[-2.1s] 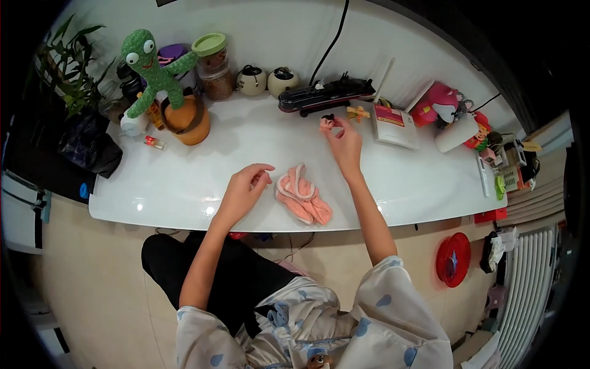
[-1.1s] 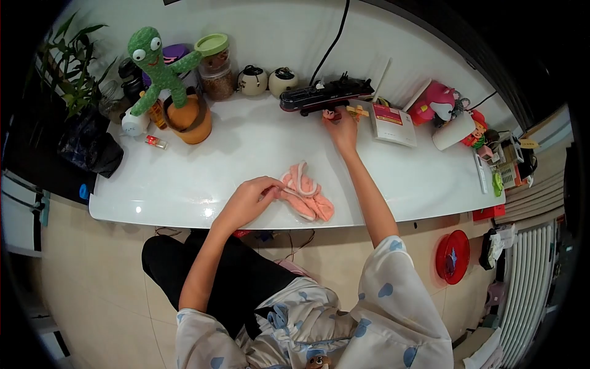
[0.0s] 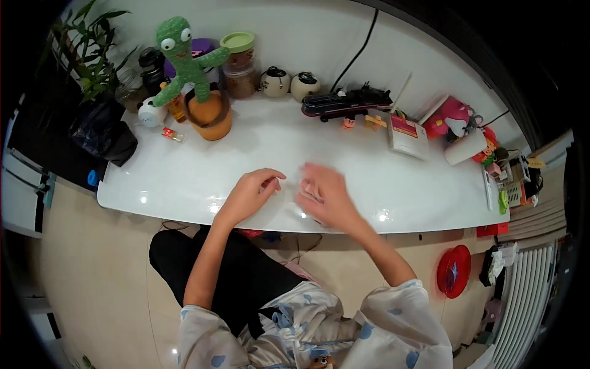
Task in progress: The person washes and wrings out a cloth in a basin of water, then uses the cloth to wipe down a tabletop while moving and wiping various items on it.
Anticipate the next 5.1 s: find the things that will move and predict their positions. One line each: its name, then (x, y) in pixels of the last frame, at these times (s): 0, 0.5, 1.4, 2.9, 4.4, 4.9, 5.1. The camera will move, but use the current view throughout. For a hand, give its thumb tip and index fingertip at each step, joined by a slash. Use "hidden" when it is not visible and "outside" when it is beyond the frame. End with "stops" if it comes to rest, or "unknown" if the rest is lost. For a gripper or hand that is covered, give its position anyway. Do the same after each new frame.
pink cloth: (312, 192) (286, 158) (179, 185) (167, 184) (145, 189) stops
red lighter: (172, 135) (172, 135) (167, 134) (117, 186) (122, 169) (121, 177) (116, 180)
pink and black smartwatches: hidden hidden (171, 52) (171, 52) hidden (152, 47) (96, 86)
left hand: (275, 183)/(282, 178) (196, 163)/(201, 156) (149, 185)/(151, 180) (107, 187)/(112, 181) (113, 173)/(120, 161) (110, 174)/(122, 158) (100, 173)/(112, 155)
right hand: (304, 196)/(304, 177) (252, 154)/(256, 144) (164, 157)/(163, 140) (175, 188)/(169, 168) (164, 58)/(170, 42) (156, 50)/(159, 42) (103, 90)/(103, 72)

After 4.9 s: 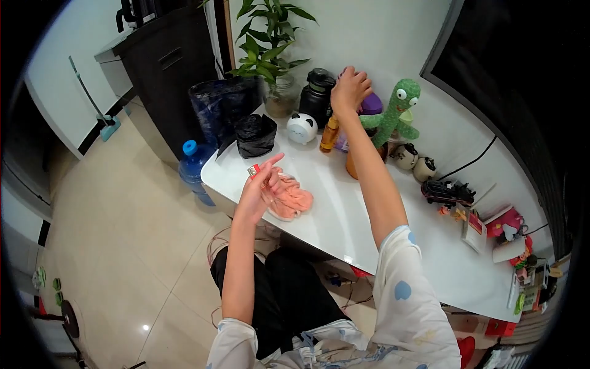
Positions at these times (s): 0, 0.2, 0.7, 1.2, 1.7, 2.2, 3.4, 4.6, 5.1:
red lighter: (254, 170) (247, 169) (217, 173) (185, 199) (237, 175) hidden (222, 355) hidden hidden
pink and black smartwatches: (343, 76) (314, 80) (239, 165) (186, 181) (258, 172) (299, 215) (246, 342) hidden hidden
roll of black garbage bags: (254, 136) (254, 136) (254, 136) (250, 140) (313, 201) (326, 240) (332, 280) (317, 296) (310, 303)
left hand: (267, 164)/(282, 157) (255, 156)/(270, 146) (220, 160)/(228, 150) (190, 170)/(187, 175) (252, 163)/(257, 158) (305, 219)/(309, 205) (252, 359)/(225, 339) (296, 307)/(286, 288) (291, 315)/(282, 292)
right hand: (342, 80)/(346, 74) (308, 86)/(319, 72) (262, 147)/(254, 133) (249, 143)/(252, 115) (336, 200)/(307, 129) (336, 241)/(332, 196) (325, 296)/(345, 266) (314, 303)/(325, 278) (343, 334)/(323, 298)

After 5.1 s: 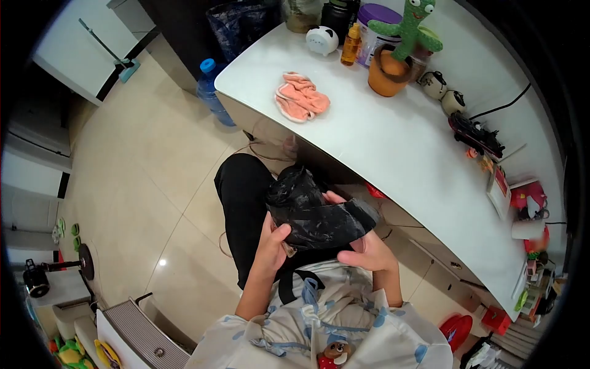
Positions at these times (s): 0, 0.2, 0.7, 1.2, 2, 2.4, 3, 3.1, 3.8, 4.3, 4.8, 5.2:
pink cloth: (301, 97) (301, 97) (301, 97) (291, 95) (237, 95) (227, 78) (269, 73) (281, 96) (316, 107) (304, 105) (294, 49) (301, 43)
pink and black smartwatches: hidden hidden hidden (240, 73) (189, 38) (184, 41) hidden hidden hidden hidden hidden hidden
roll of black garbage bags: (312, 210) (311, 211) (296, 249) (192, 86) (160, 56) (151, 60) (184, 49) (190, 49) (181, 56) (177, 61) (185, 55) (185, 53)
white panda gadget: (322, 41) (322, 41) (322, 41) (322, 41) (322, 41) (322, 41) (322, 41) (322, 41) (284, 39) (253, 48) stops
left hand: (289, 223)/(285, 200) (290, 235)/(286, 202) (302, 228)/(327, 221) (180, 97)/(223, 64) (137, 69)/(161, 45) (129, 73)/(156, 49) (159, 61)/(181, 49) (164, 59)/(188, 48) (158, 69)/(179, 57) (154, 73)/(173, 63) (163, 67)/(184, 56) (164, 63)/(183, 53)
right hand: (342, 250)/(327, 203) (347, 215)/(341, 203) (322, 213)/(333, 179) (282, 104)/(281, 88) (239, 91)/(230, 81) (233, 87)/(224, 77) (275, 80)/(266, 67) (288, 104)/(277, 90) (284, 51)/(288, 28) (298, 97)/(291, 73) (291, 46)/(296, 38) (302, 49)/(301, 39)

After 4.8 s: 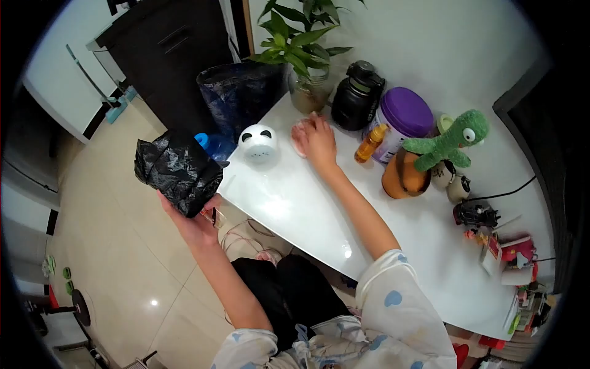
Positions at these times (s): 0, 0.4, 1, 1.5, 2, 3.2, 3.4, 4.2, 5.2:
pink cloth: (302, 137) (312, 134) (343, 222) (343, 222) (343, 222) (343, 222) (343, 222) (345, 118) (345, 189)
roll of black garbage bags: (180, 171) (180, 171) (198, 167) (195, 172) (190, 172) (192, 171) (193, 168) (185, 171) (187, 171)
small amber bottle: (370, 144) (370, 144) (370, 144) (341, 148) (281, 176) stops
black water bottle: (357, 96) (357, 96) (357, 96) (357, 96) (357, 96) (309, 132) (309, 126) stops
left hand: (155, 192)/(178, 170) (156, 187)/(178, 169) (170, 181)/(195, 165) (166, 186)/(191, 170) (163, 188)/(186, 172) (164, 186)/(187, 167) (166, 184)/(190, 166) (163, 188)/(184, 167) (163, 187)/(185, 168)
right hand: (299, 134)/(305, 123) (313, 139)/(312, 126) (370, 165)/(390, 141) (338, 140)/(345, 127) (263, 171)/(273, 147) (297, 116)/(308, 86) (299, 137)/(326, 104) (330, 127)/(335, 111) (338, 199)/(344, 183)

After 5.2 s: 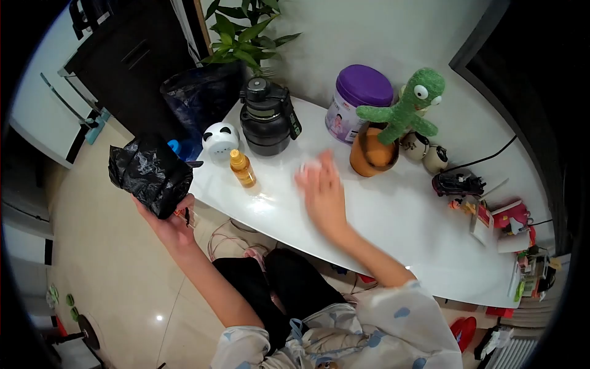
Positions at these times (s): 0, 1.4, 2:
pink cloth: (310, 173) (385, 218) (395, 237)
pink and black smartwatches: (193, 164) (215, 189) (218, 210)
roll of black garbage bags: (152, 175) (158, 189) (155, 210)
left hand: (132, 193)/(150, 174) (136, 213)/(159, 183) (131, 235)/(152, 204)
right hand: (306, 185)/(309, 167) (377, 230)/(382, 211) (404, 237)/(398, 221)

